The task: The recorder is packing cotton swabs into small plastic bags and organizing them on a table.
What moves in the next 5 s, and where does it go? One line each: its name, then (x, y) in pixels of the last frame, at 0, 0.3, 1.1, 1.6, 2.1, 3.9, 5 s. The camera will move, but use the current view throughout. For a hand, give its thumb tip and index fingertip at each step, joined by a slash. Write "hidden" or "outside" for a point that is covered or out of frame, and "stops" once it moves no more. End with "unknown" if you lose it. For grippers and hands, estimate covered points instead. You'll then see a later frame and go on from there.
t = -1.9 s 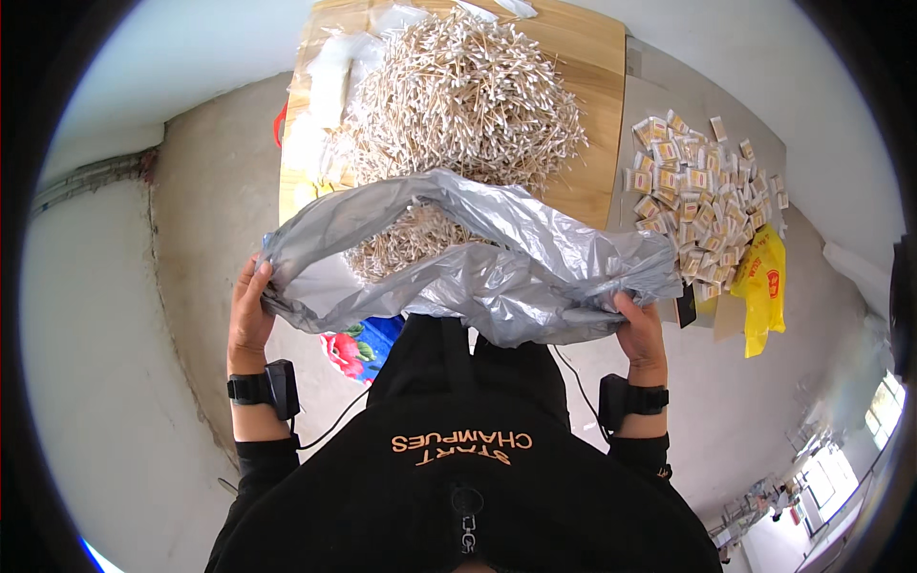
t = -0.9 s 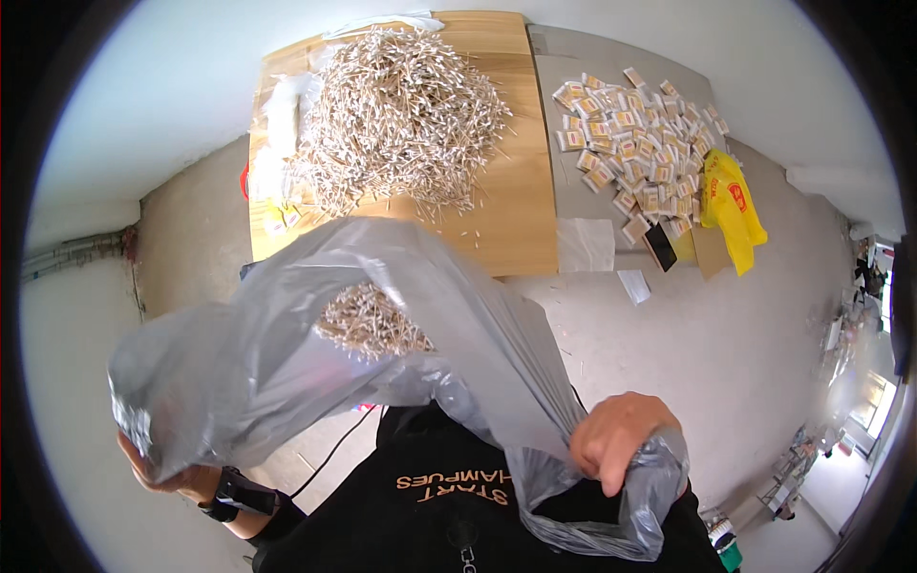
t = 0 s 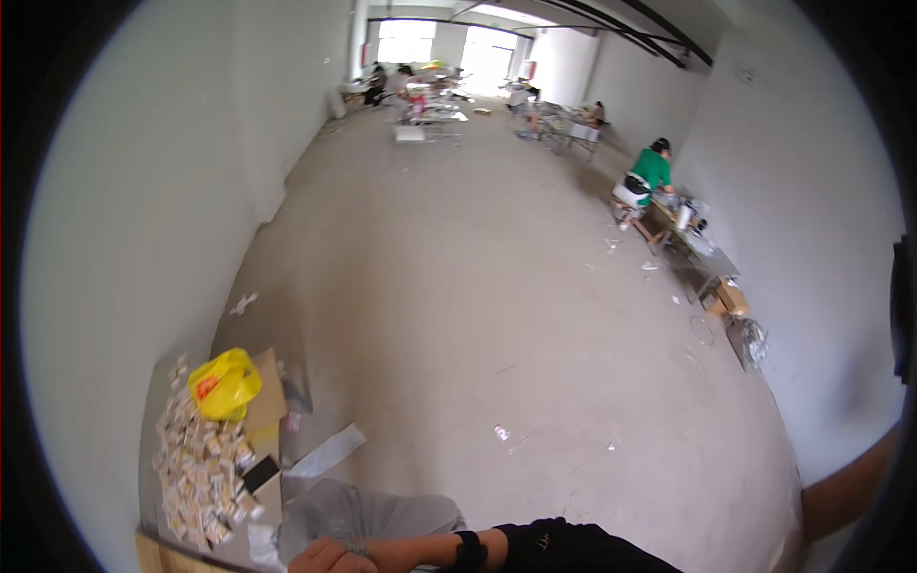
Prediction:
large gray plastic bag of cotton swabs: (370, 519) (445, 439) (533, 490) (546, 430) (578, 331) (580, 213) (592, 200)
left hand: outside (391, 435)/(397, 407) (421, 324)/(418, 324) (443, 306)/(441, 314) (520, 228)/(518, 231) (521, 168)/(519, 168) (557, 152)/(557, 153)
right hand: outside/(335, 572) (472, 440)/(465, 438) (559, 460)/(562, 467) (579, 401)/(578, 409) (602, 300)/(602, 307) (592, 185)/(592, 189) (600, 178)/(602, 180)

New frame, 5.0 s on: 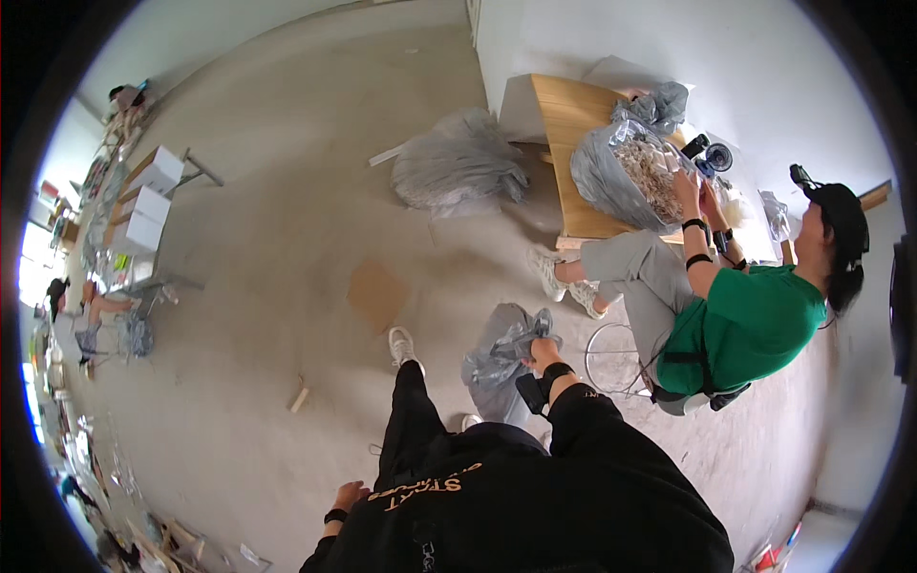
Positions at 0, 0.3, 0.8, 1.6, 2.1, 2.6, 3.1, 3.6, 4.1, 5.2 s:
large gray plastic bag of cotton swabs: (503, 361) (468, 301) (436, 236) (478, 222) (478, 222) (478, 222) hidden hidden hidden hidden
left hand: (368, 493)/(364, 489) (303, 365)/(303, 367) (311, 253)/(312, 261) (332, 152)/(333, 158) (387, 173)/(377, 178) (465, 266)/(458, 265) (595, 362)/(591, 355) (783, 518)/(787, 518) unknown
right hand: (519, 365)/(527, 360) (493, 296)/(504, 294) (449, 209)/(458, 208) (445, 241)/(443, 254) (426, 312)/(419, 315) (366, 428)/(365, 425) (454, 488)/(451, 481) outside unknown

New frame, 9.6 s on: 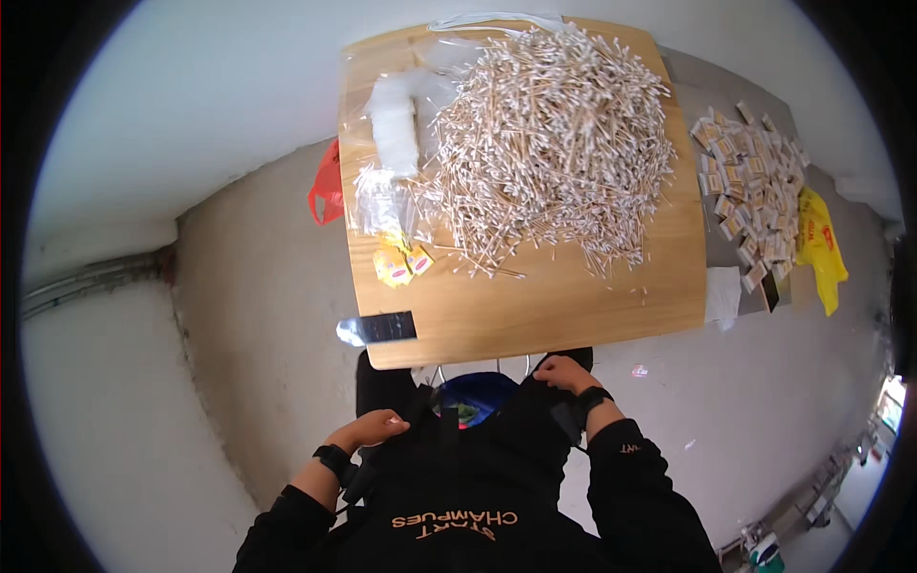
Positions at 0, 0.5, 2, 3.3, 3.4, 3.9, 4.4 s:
left hand: (408, 425)/(399, 428) (411, 369)/(404, 370) (343, 384)/(336, 380) (406, 417)/(410, 406) (407, 421)/(410, 408) (376, 454)/(375, 454) (417, 461)/(416, 443)
right hand: (534, 375)/(540, 378) (551, 371)/(557, 373) (592, 369)/(594, 361) (605, 416)/(604, 412) (602, 420)/(602, 416) (588, 423)/(591, 417) (508, 482)/(508, 471)

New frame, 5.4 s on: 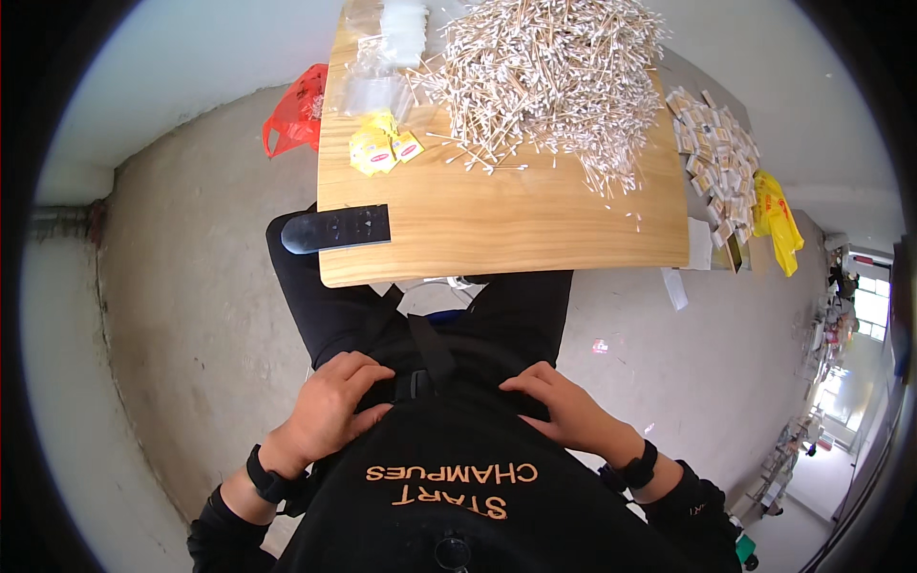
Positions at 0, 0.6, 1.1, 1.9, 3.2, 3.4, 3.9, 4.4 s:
left hand: (383, 411)/(389, 371) (380, 403)/(377, 368) (330, 455)/(328, 454) (314, 448)/(312, 443) (348, 399)/(339, 361) (361, 396)/(353, 363) (384, 197)/(352, 152) (423, 189)/(387, 144)
right hand: (516, 417)/(510, 388) (511, 399)/(510, 387) (534, 449)/(545, 429) (531, 462)/(531, 444) (514, 367)/(500, 347) (559, 406)/(546, 379) (481, 230)/(481, 217) (404, 122)/(418, 100)

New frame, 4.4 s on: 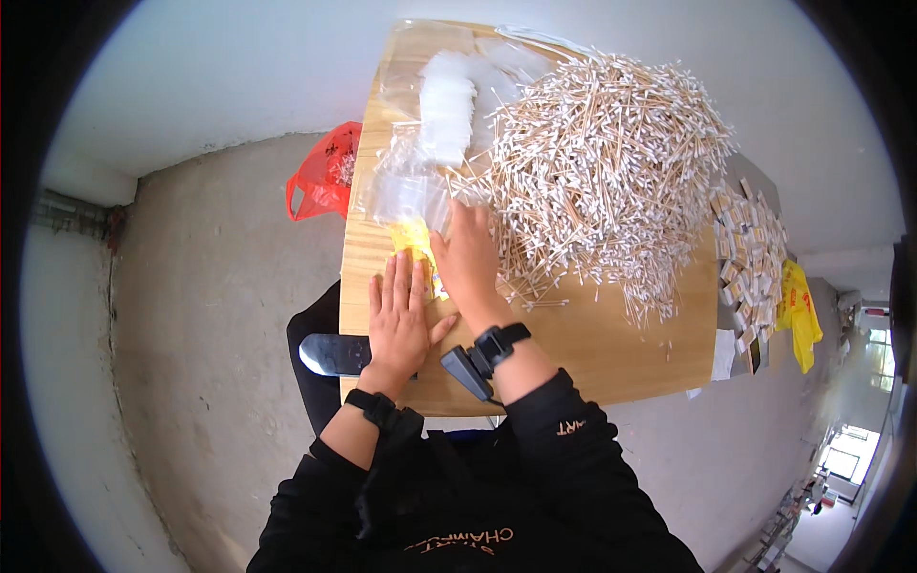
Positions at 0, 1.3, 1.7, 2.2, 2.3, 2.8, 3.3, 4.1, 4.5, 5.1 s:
small clear plastic bag: hidden (438, 209) (408, 264) (408, 286) (405, 294) (404, 330) (417, 329) (500, 241) (582, 225) (605, 226)
left hand: (452, 316)/(418, 262) (457, 379)/(455, 352) (495, 433)/(511, 420) (548, 491)/(541, 465) (543, 493)/(535, 471) (526, 501)/(526, 470) (575, 497)/(582, 467) (505, 522)/(524, 503) (517, 524)/(539, 493) (530, 505)/(555, 485)
right hand: (437, 236)/(455, 210) (427, 242)/(427, 239) (384, 299)/(384, 299) (393, 326)/(393, 327) (392, 333)/(393, 334) (391, 366)/(391, 363) (413, 360)/(411, 357) (493, 239)/(489, 255) (574, 222)/(566, 229) (630, 228)/(627, 240)

